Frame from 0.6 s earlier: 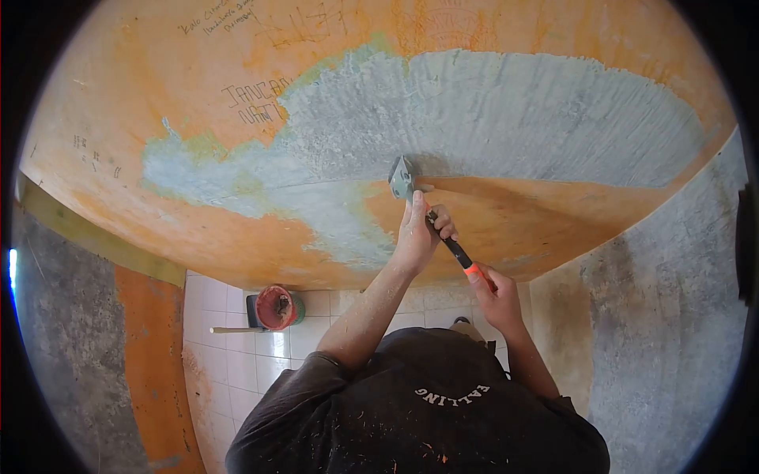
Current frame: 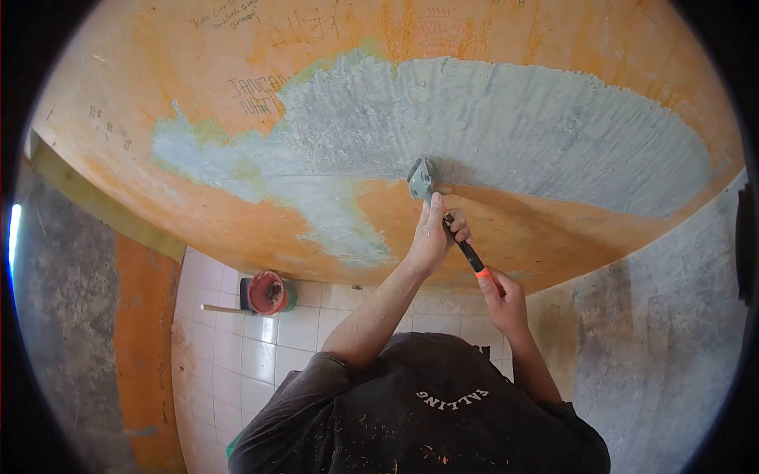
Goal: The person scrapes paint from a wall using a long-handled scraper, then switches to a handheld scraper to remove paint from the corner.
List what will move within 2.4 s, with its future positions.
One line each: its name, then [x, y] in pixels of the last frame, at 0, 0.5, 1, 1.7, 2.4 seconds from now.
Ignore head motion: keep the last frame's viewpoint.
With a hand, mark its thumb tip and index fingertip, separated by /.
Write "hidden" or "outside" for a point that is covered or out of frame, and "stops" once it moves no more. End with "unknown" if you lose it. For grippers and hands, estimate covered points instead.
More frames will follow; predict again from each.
long-handled paint scraper with black and orange grip: [455, 233] [457, 232] [418, 227] [358, 223] [280, 218]
left hand: [435, 192]/[447, 208] [431, 191]/[447, 202] [389, 189]/[409, 197] [331, 187]/[352, 192] [252, 185]/[273, 187]
right hand: [482, 278]/[484, 271] [484, 274]/[486, 266] [448, 268]/[454, 260] [388, 268]/[398, 260] [304, 255]/[317, 246]

